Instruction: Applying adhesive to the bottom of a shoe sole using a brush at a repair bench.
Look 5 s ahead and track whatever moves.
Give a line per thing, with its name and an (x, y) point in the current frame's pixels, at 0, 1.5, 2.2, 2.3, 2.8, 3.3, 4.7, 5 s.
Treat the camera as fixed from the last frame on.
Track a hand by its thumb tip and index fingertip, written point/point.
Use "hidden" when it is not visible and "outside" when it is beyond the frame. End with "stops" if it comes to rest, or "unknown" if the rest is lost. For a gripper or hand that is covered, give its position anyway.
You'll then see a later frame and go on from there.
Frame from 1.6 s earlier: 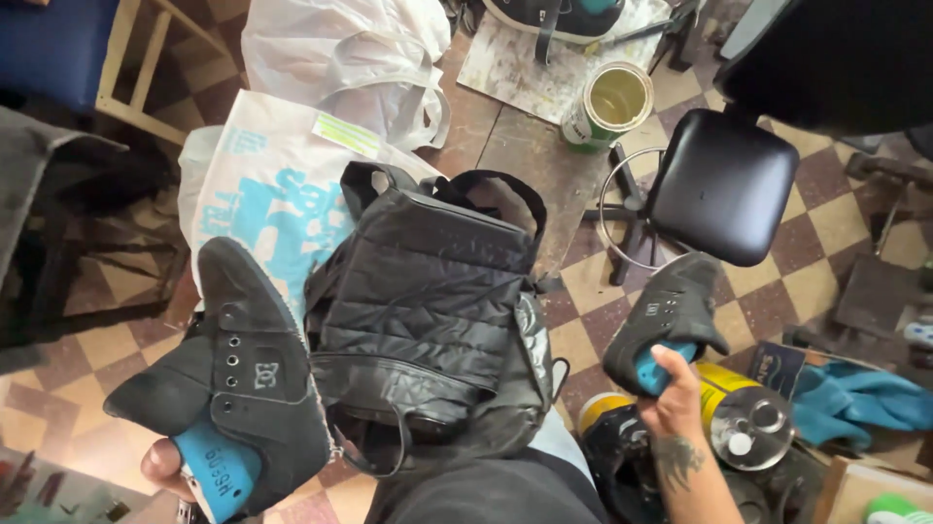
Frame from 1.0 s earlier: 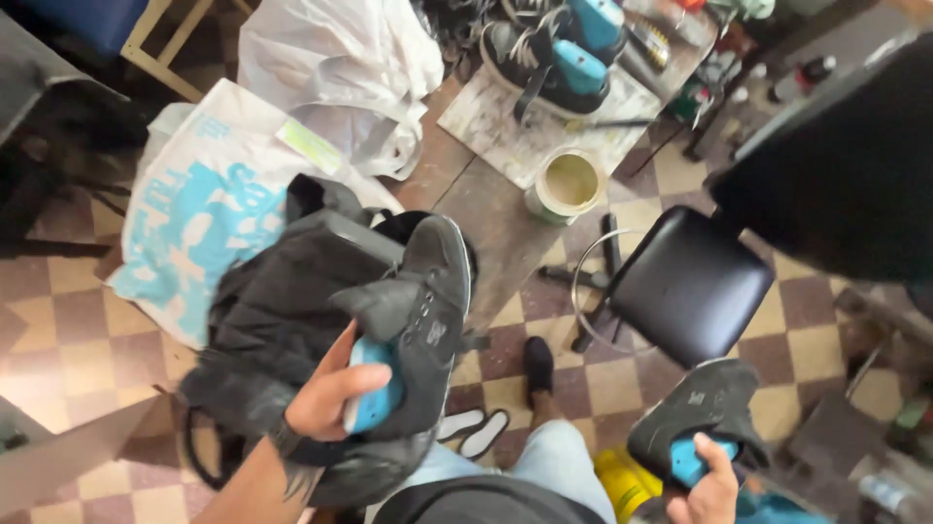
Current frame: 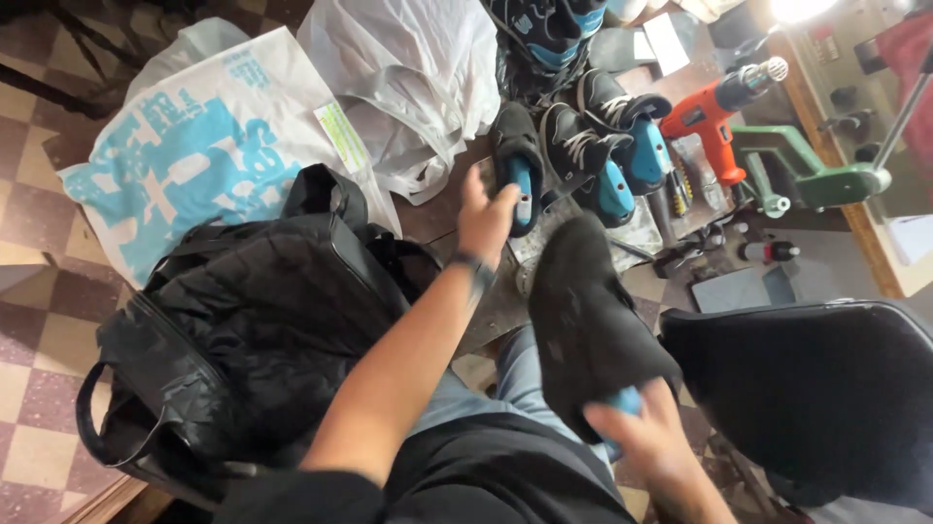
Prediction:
black sneaker with blue last and white bottom: (518, 163) (481, 233) outside (480, 503) (548, 388) (553, 388) (585, 408) (587, 412)
black sneaker with blue last: (595, 332) (530, 183) stops
black-handled glue brush: (633, 249) (633, 249) (633, 249) (633, 249) (694, 291) (589, 269) (621, 239) (650, 319)
left hand: (515, 189)/(475, 169) (481, 246)/(450, 228) outside (509, 515)/(500, 514) (553, 389)/(519, 389) (547, 387)/(515, 379) (553, 411)/(567, 399) (560, 417)/(569, 410)
right hand: (582, 414)/(599, 352) (657, 293)/(647, 284) (644, 264)/(638, 234) (644, 267)/(625, 236) (706, 318)/(697, 300) (584, 284)/(575, 274) (627, 238)/(624, 246) (655, 314)/(651, 326)

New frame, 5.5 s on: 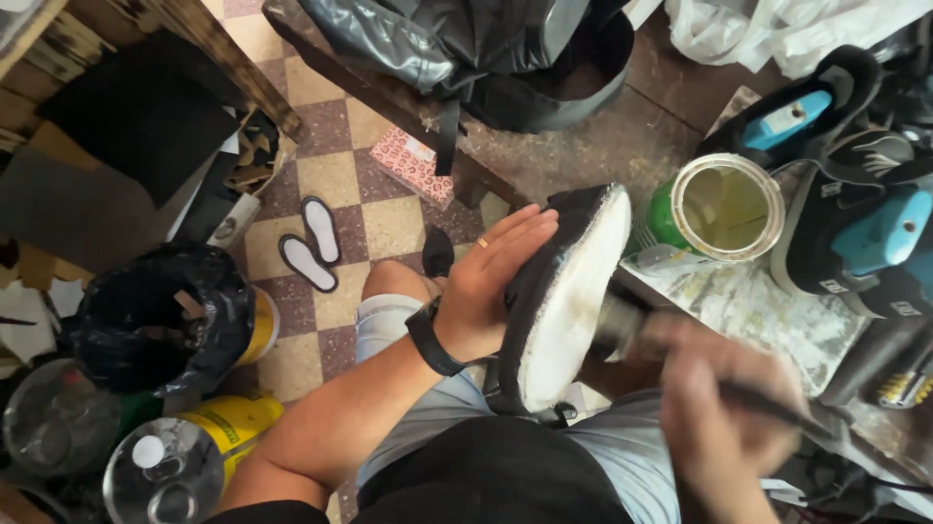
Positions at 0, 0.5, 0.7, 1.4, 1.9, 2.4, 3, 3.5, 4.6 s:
black sneaker with blue last and white bottom: (561, 298) (532, 305) (527, 296) (558, 269) (592, 216) (573, 240) (602, 230) (602, 249) (623, 289)
black-handled glue brush: (707, 374) (716, 295) (674, 382) (692, 420) (759, 189) (841, 211) (847, 207) (834, 315) (851, 290)
left hand: (547, 283)/(549, 230) (514, 276)/(525, 235) (511, 280)/(516, 232) (540, 253)/(544, 205) (566, 212)/(591, 159) (564, 230)/(571, 179) (559, 189)/(610, 172) (570, 199)/(622, 193) (600, 238)/(639, 240)
right hand: (684, 332)/(668, 343) (685, 292)/(690, 297) (661, 346)/(655, 334) (692, 388)/(676, 388) (740, 199)/(748, 182) (869, 212)/(873, 205) (851, 201)/(850, 206) (806, 307)/(815, 293) (828, 266)/(817, 275)

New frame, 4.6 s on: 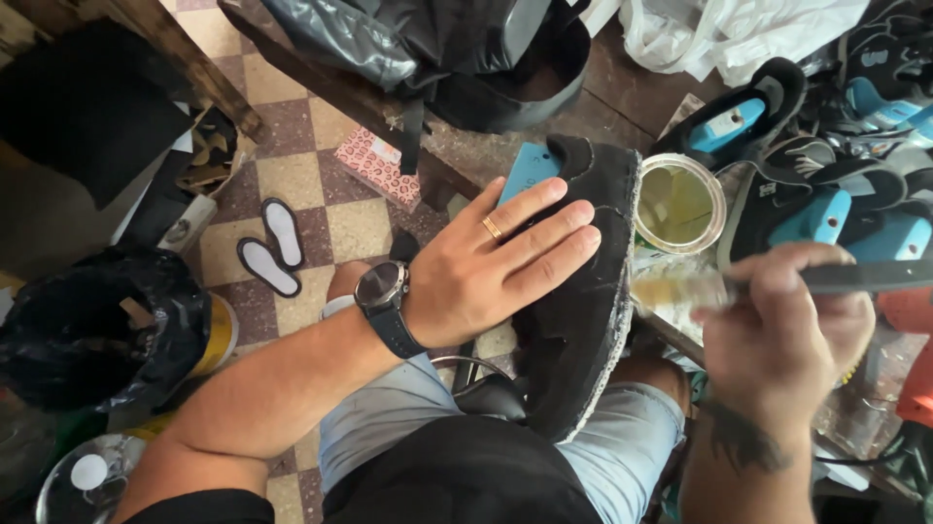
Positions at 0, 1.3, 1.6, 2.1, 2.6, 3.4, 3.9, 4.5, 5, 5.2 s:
black sneaker with blue last and white bottom: (580, 284) (570, 283) (564, 275) (563, 272) (559, 277) (525, 275) (525, 255) (536, 258) (555, 264) (559, 266)
black-handled glue brush: (784, 282) (764, 282) (756, 299) (743, 329) (732, 354) (754, 261) (667, 190) (778, 209) (811, 263) (768, 307)
left hand: (558, 236)/(594, 236) (549, 233)/(588, 230) (534, 224)/(580, 218) (521, 222)/(570, 207) (505, 235)/(562, 207) (511, 251)/(516, 201) (503, 258)/(518, 196) (494, 257)/(533, 196) (489, 263)/(543, 199) (493, 266)/(548, 200)
right hand: (764, 260)/(754, 268) (753, 273)/(767, 260) (749, 295)/(769, 279) (740, 333)/(764, 320) (718, 349)/(723, 340) (702, 236)/(710, 241) (659, 196)/(667, 179) (819, 204)/(790, 214) (808, 241)/(792, 251) (751, 303)/(761, 285)

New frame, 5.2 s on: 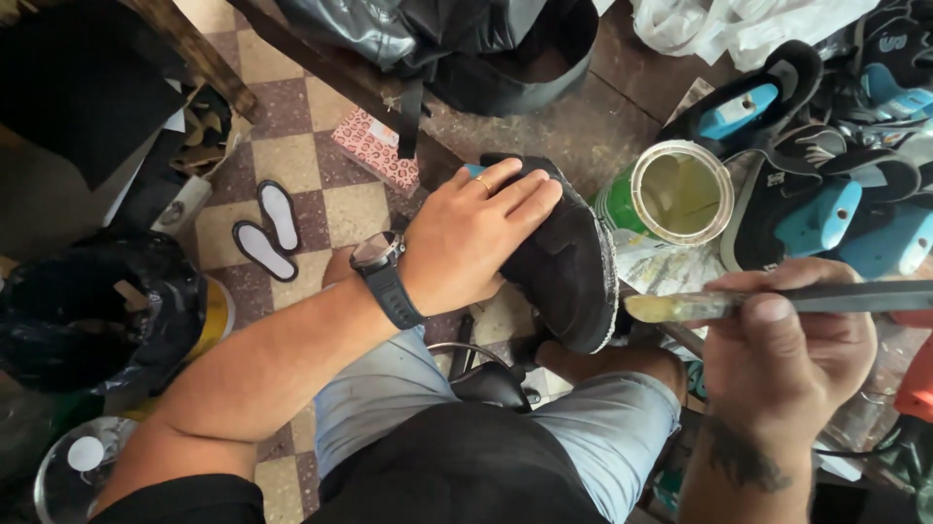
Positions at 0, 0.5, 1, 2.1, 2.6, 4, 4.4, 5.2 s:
black sneaker with blue last and white bottom: (563, 255) (572, 276) (565, 269) (567, 267) (557, 281) (467, 245) (470, 256) (530, 269)
black-handled glue brush: (780, 301) (762, 251) (750, 294) (763, 339) (786, 304) (687, 169) (776, 198) (805, 204)
left hand: (494, 253)/(553, 186) (506, 244)/(560, 200) (495, 263)/(542, 198) (504, 296)/(508, 255) (515, 334)/(517, 281) (431, 257)/(451, 214) (418, 259)/(426, 201) (527, 241)/(528, 182)
right hand: (762, 297)/(774, 278) (727, 242)/(744, 230) (742, 290)/(767, 275) (738, 335)/(787, 328) (755, 305)/(791, 289) (676, 181)/(677, 163) (800, 203)/(798, 195) (800, 193)/(797, 212)

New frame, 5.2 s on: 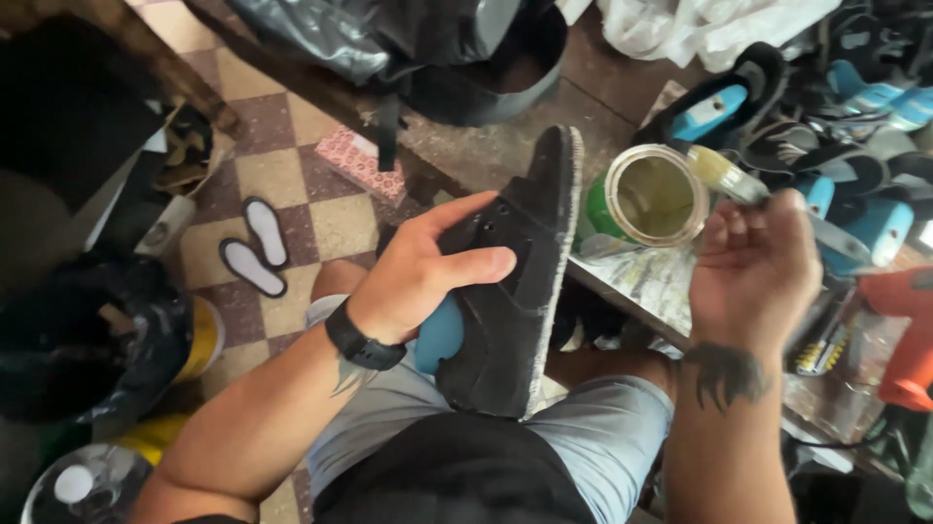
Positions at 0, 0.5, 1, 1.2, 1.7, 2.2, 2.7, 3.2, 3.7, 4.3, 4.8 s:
black sneaker with blue last and white bottom: (513, 284) (512, 300) (515, 313) (516, 314) (513, 322) (522, 333) (511, 323) (507, 311) (502, 319) (492, 275) (478, 250)
black-handled glue brush: (780, 207) (723, 290) (723, 286) (727, 289) (752, 258) (778, 201) (749, 249) (715, 309) (742, 226) (596, 379) (701, 174)
left hand: (507, 258)/(508, 196) (508, 273)/(513, 208) (508, 299)/(524, 228) (508, 308)/(526, 233) (505, 322)/(528, 244) (509, 345)/(538, 257) (506, 326)/(528, 244) (500, 305)/(519, 232) (483, 287)/(513, 247) (460, 239)/(502, 226) (432, 224)/(455, 202)
right hand: (774, 197)/(773, 215) (689, 288)/(701, 278) (710, 279)/(723, 265) (726, 275)/(741, 262) (748, 241)/(757, 232) (764, 181)/(759, 187) (744, 247)/(770, 227) (683, 311)/(706, 289) (705, 231)/(704, 228) (598, 382)/(597, 379) (673, 183)/(678, 168)

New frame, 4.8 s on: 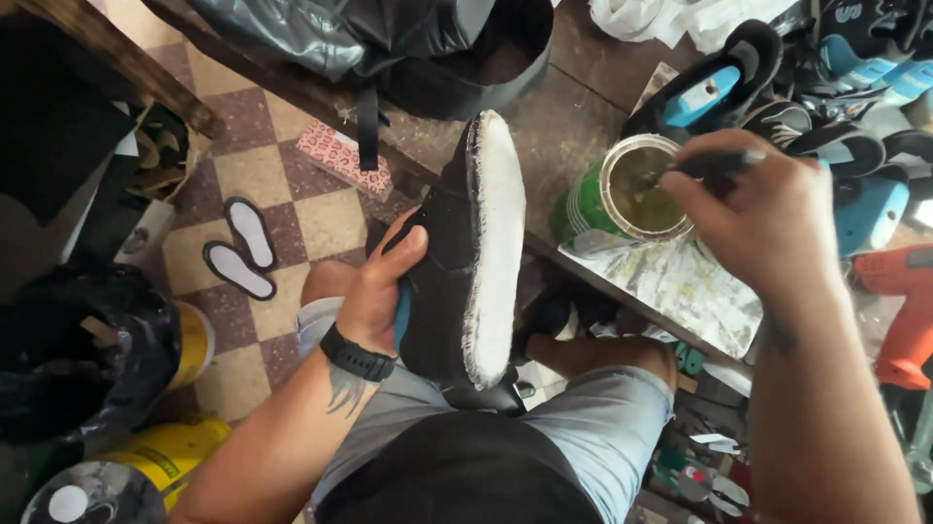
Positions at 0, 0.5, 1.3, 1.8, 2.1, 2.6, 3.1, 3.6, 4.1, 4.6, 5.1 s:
black sneaker with blue last and white bottom: (469, 255) (452, 245) (495, 253) (512, 258) (516, 268) (522, 275) (525, 285) (517, 269) (504, 249) (500, 250) (503, 258)
black-handled glue brush: (700, 167) (760, 186) (773, 237) (704, 311) (705, 303) (708, 291) (725, 239) (693, 305) (690, 335) (701, 400) (725, 395)
left hand: (420, 231)/(443, 205) (404, 240)/(436, 185) (486, 241)/(474, 171) (501, 252)/(488, 173) (506, 261)/(497, 180) (510, 271)/(503, 187) (513, 281)/(508, 194) (507, 263)/(496, 178) (494, 230)/(475, 165) (477, 210)/(476, 182) (474, 209)/(490, 218)
right hand: (671, 177)/(676, 161) (784, 185)/(781, 184) (790, 229)/(783, 228) (663, 303)/(672, 291) (675, 300)/(679, 293) (686, 280)/(693, 270) (707, 231)/(736, 217) (668, 299)/(677, 289) (663, 327)/(684, 317) (656, 376)/(698, 371) (682, 378)/(720, 374)

